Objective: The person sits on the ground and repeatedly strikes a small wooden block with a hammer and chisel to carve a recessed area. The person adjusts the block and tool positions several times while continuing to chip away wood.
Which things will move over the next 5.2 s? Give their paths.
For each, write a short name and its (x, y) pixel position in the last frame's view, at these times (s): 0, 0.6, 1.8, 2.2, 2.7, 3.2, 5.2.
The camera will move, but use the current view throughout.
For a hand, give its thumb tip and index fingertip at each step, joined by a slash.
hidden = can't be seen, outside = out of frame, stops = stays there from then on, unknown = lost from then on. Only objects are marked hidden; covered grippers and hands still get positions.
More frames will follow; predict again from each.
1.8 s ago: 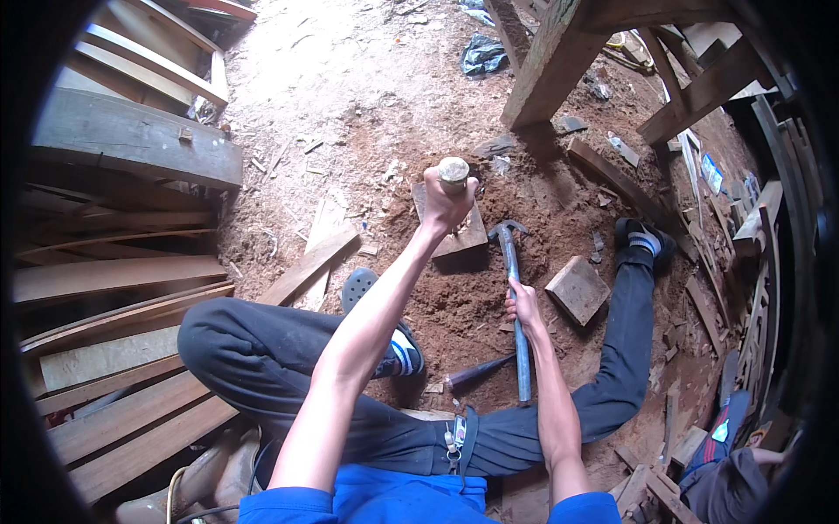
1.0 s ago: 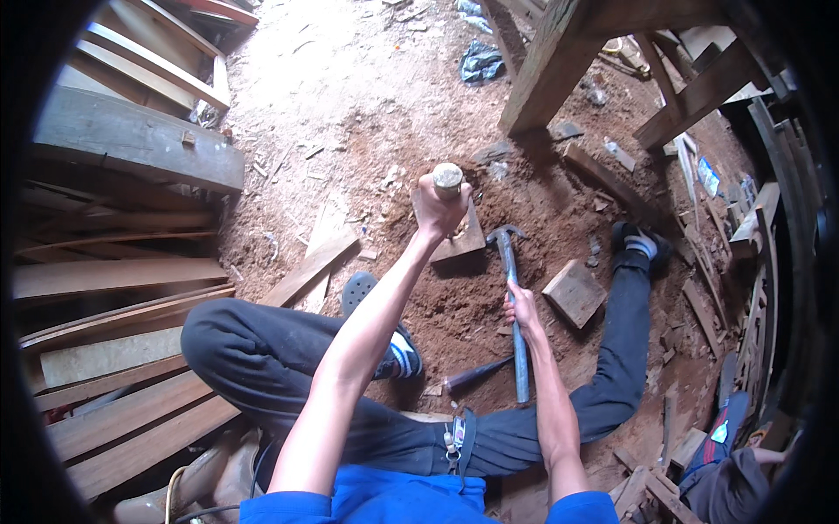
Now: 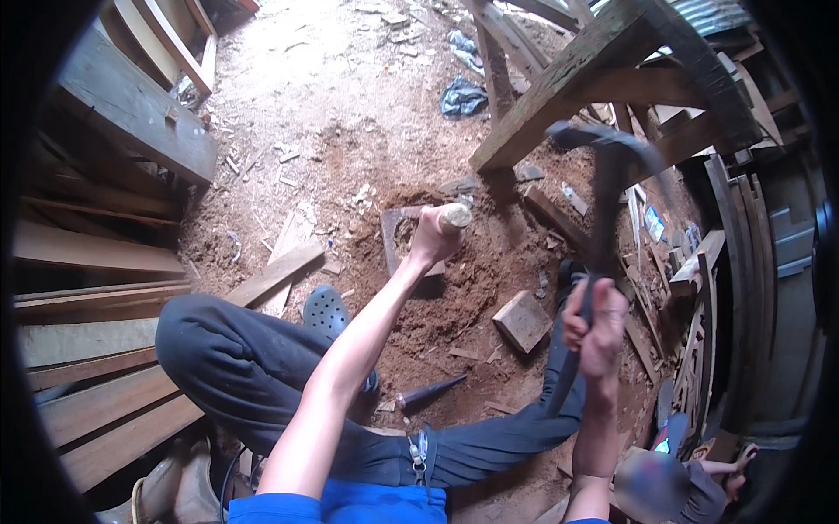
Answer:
claw hammer with blue-grey handle: (602, 249) (593, 253) (458, 253) (479, 227) (467, 231) (463, 236) (459, 331)
chisel with wooden handle: (442, 225) (450, 228) (428, 298) (421, 305) (426, 312) (436, 320) (438, 224)
left hand: (465, 221)/(459, 224) (465, 223)/(468, 221) (448, 289)/(433, 295) (441, 303)/(429, 307) (446, 314)/(435, 311) (453, 326)/(442, 324) (463, 240)/(446, 236)
right hand: (606, 285)/(575, 316) (566, 294)/(549, 316) (460, 245)/(461, 262) (483, 221)/(479, 247) (472, 230)/(468, 254) (461, 229)/(468, 254) (459, 322)/(453, 341)

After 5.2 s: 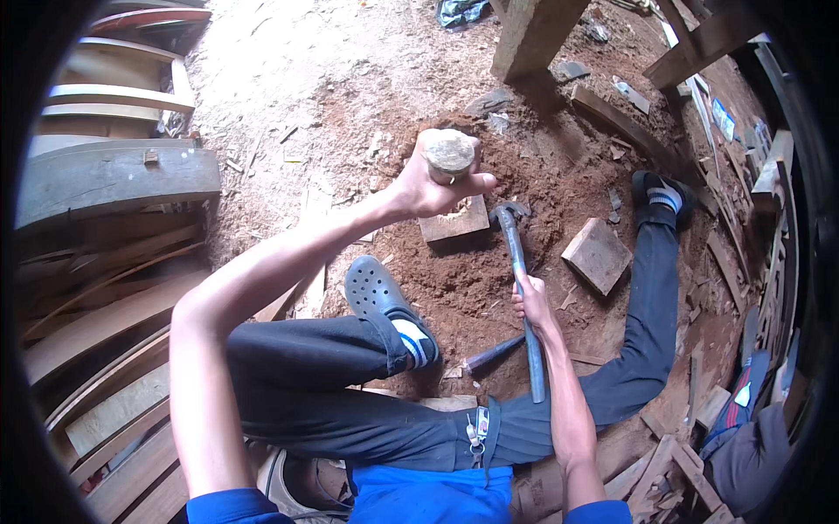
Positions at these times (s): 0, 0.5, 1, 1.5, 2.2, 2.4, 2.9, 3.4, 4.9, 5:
claw hammer with blue-grey handle: (522, 279) (527, 285) (511, 327) (517, 289) (519, 301) (518, 300) (518, 300) (516, 298) (584, 277) (686, 251)
chisel with wooden handle: (448, 170) (443, 146) (392, 100) (387, 130) (443, 170) (444, 175) (443, 178) (448, 179) (482, 172) (490, 171)
wooden block with carved recess: (451, 210) (451, 210) (451, 210) (448, 196) (445, 190) stops
left hand: (488, 183)/(464, 183) (478, 153)/(463, 152) (418, 77)/(406, 85) (411, 108)/(407, 112) (475, 170)/(456, 169) (474, 170)/(459, 170) (475, 174)/(462, 170) (478, 162)/(468, 169) (504, 168)/(513, 165) (508, 174)/(517, 169)
right hand: (521, 269)/(517, 291) (526, 277)/(522, 300) (511, 308)/(505, 330) (516, 272)/(511, 294) (516, 283)/(511, 304) (516, 283)/(510, 304) (515, 282)/(510, 303) (515, 281)/(510, 301) (599, 302)/(590, 333) (695, 331)/(651, 358)

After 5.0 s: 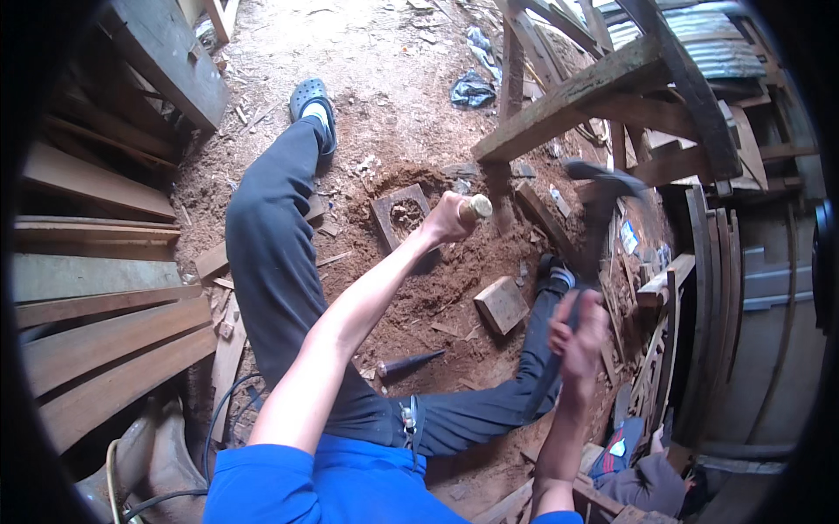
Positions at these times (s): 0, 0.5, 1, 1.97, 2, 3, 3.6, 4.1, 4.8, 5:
claw hammer with blue-grey handle: (587, 262) (575, 254) (547, 263) (532, 256) (542, 261) (579, 242) (628, 229) (505, 286) (460, 224) (482, 199)
chisel with wooden handle: (461, 214) (461, 212) (459, 210) (454, 203) (454, 201) (452, 193) (455, 193) (448, 187) (433, 223) (431, 237)
left hand: (473, 219)/(480, 218) (471, 215)/(478, 215) (468, 212)/(476, 211) (468, 203)/(474, 203) (468, 199)/(475, 199) (465, 199)/(468, 197) (469, 196)/(469, 194) (468, 190)/(466, 192) (458, 234)/(443, 231) (457, 244)/(439, 243)
right hand: (592, 300)/(565, 324) (579, 296)/(552, 322) (556, 283)/(536, 311) (541, 271)/(526, 296) (553, 270)/(534, 296) (587, 267)/(563, 296) (627, 274)/(591, 294) (511, 285)/(497, 310) (456, 208)/(453, 232) (483, 202)/(479, 225)

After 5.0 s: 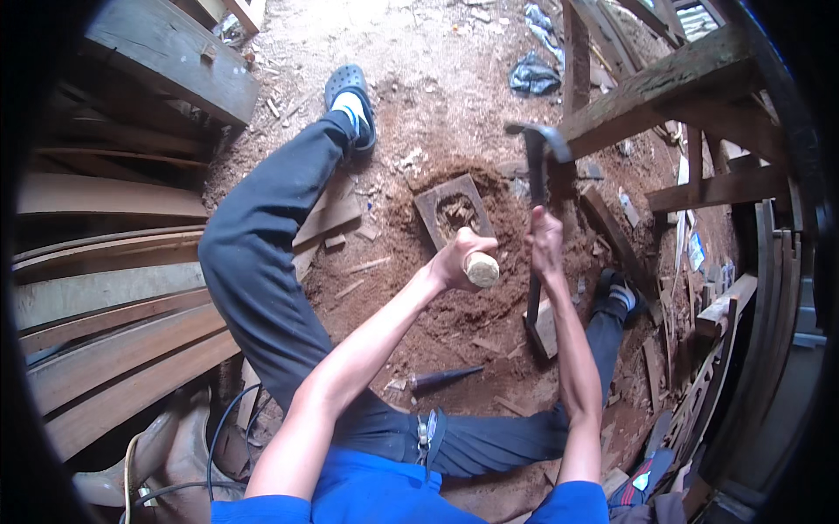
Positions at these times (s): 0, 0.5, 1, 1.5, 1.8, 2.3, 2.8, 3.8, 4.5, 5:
claw hammer with blue-grey handle: (539, 210) (530, 193) (520, 226) (521, 212) (486, 239) (503, 209) (507, 286) (508, 297) (514, 240) (507, 318)
chisel with wooden handle: (472, 258) (461, 273) (457, 296) (455, 317) (453, 319) (447, 326) (462, 318) (471, 287) (448, 316) (422, 252)
left hand: (501, 268)/(481, 265) (483, 291)/(470, 283) (475, 313)/(462, 302) (474, 341)/(461, 326) (463, 342)/(458, 335) (452, 348)/(458, 344) (481, 343)/(470, 336) (494, 301)/(481, 296) (452, 339)/(456, 334) (452, 244)/(440, 252)
right hand: (539, 214)/(534, 239) (527, 188)/(532, 218) (525, 217)/(521, 249) (524, 201)/(515, 230) (477, 218)/(483, 249) (502, 200)/(499, 230) (515, 272)/(502, 293) (514, 290)/(503, 314) (518, 220)/(509, 242) (509, 311)/(500, 332)

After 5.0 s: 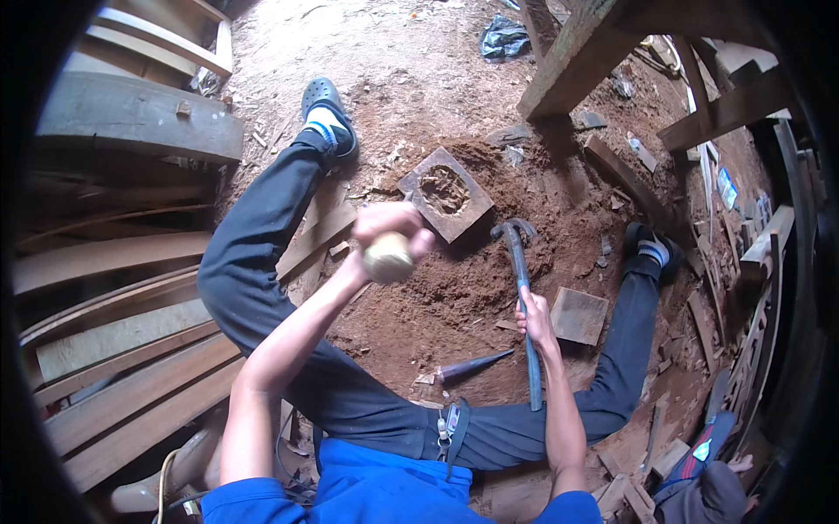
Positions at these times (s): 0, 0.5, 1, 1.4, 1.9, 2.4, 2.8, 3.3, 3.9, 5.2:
claw hammer with blue-grey handle: (526, 295) (518, 245) (523, 289) (526, 296) (526, 305) (523, 307) (523, 306) (524, 307) (523, 307) (643, 328)
chisel with wooden handle: (393, 242) (392, 237) (418, 256) (412, 261) (409, 214) (438, 202) (438, 199) (440, 203) (441, 204) (459, 220)
wooden block with carved recess: (446, 194) (442, 195) (455, 218) stops
left hand: (423, 228)/(412, 239) (411, 220)/(404, 226) (440, 246)/(428, 251) (422, 249)/(416, 251) (446, 222)/(430, 224) (476, 213)/(453, 212) (475, 214)/(455, 210) (475, 219)/(455, 214) (477, 215)/(460, 215) (488, 237)/(491, 217)
right hand: (526, 287)/(521, 311) (513, 232)/(516, 259) (521, 277)/(520, 301) (528, 284)/(523, 308) (528, 293)/(523, 316) (525, 292)/(521, 315) (525, 291)/(520, 315) (526, 290)/(520, 314) (525, 290)/(520, 314) (629, 389)/(591, 394)

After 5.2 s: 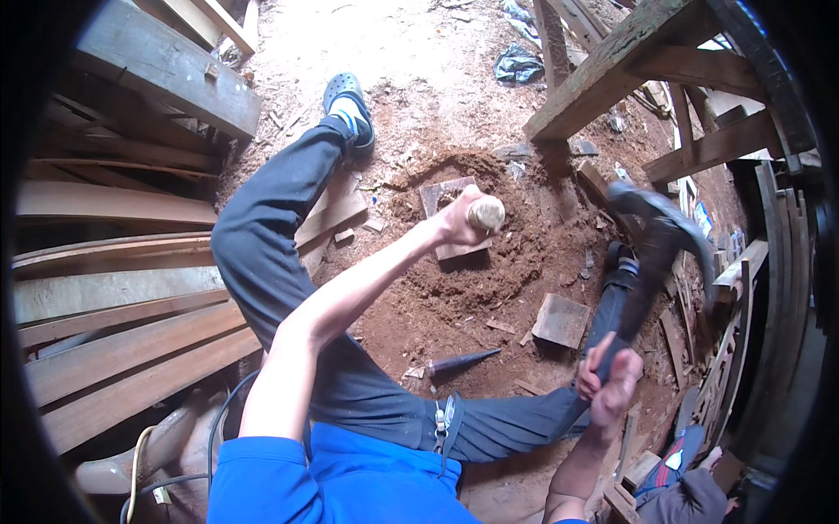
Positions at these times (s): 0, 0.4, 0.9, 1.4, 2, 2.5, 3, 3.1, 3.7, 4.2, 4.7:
claw hammer with blue-grey handle: (638, 301) (583, 313) (559, 325) (539, 334) (545, 330) (553, 316) (548, 273) (575, 274) (740, 266) (791, 365) (745, 328)
chisel with wooden handle: (472, 216) (465, 189) (473, 192) (473, 190) (474, 193) (472, 198) (474, 199) (475, 198) (491, 197) stops
left hand: (497, 233)/(500, 217) (485, 194)/(488, 193) (493, 207)/(495, 193) (485, 193)/(489, 188) (492, 207)/(490, 192) (493, 203)/(491, 200) (501, 204)/(499, 199) (500, 202)/(500, 199) (503, 205)/(506, 204) stops
right hand: (632, 349)/(595, 364) (590, 343)/(558, 367) (567, 332)/(544, 359) (548, 333)/(530, 359) (554, 329)/(533, 355) (560, 323)/(538, 350) (551, 291)/(547, 324) (580, 294)/(566, 329) (711, 338)/(666, 336) (748, 376)/(720, 361) (720, 359)/(677, 340)

